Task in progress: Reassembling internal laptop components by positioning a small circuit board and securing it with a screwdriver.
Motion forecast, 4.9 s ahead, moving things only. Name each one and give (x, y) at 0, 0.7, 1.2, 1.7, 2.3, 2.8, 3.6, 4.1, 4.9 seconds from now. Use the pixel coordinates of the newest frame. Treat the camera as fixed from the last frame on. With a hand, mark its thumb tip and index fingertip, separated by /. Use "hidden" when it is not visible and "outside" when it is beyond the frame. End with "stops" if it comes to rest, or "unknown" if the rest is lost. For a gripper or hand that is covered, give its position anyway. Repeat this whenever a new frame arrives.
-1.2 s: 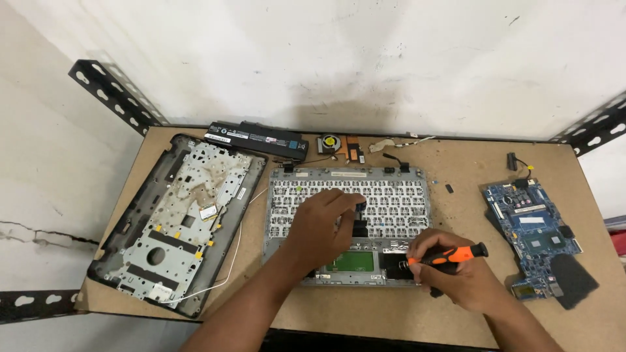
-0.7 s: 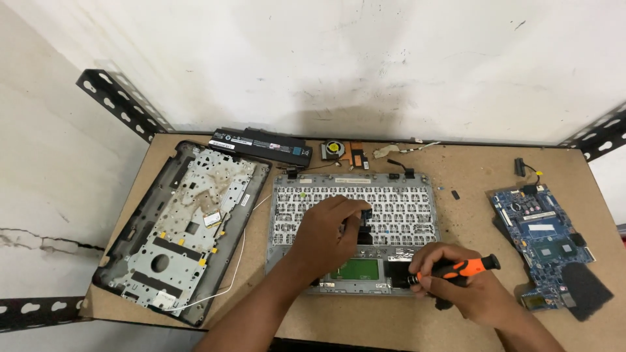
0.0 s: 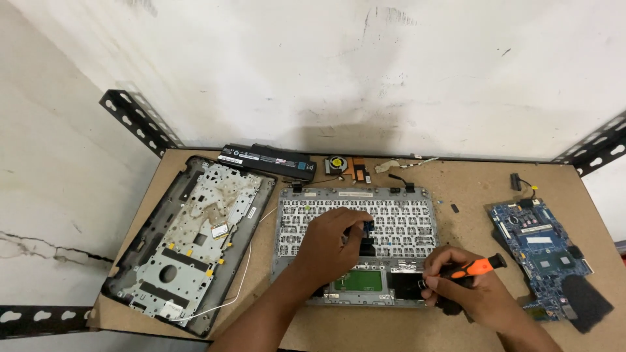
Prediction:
orange and black screwdriver: (471, 269) (470, 273) (471, 273) (471, 272) (473, 276) (463, 283) (463, 283) (473, 282) (486, 274)
right hand: (429, 277)/(433, 278) (429, 281)/(430, 282) (429, 283)/(430, 284) (429, 281)/(430, 283) (424, 292)/(428, 286) (417, 291)/(423, 288) (417, 291)/(423, 286) (422, 290)/(426, 286) (437, 273)/(440, 269)

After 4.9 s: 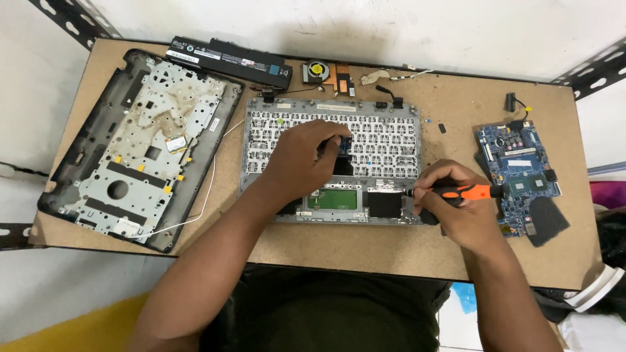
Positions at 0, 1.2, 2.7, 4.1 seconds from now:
orange and black screwdriver: (467, 193) (460, 197) (455, 179) (445, 182)
right hand: (416, 192)/(420, 188) (411, 201)/(418, 194) (412, 190)/(412, 184) (407, 193)/(405, 192)

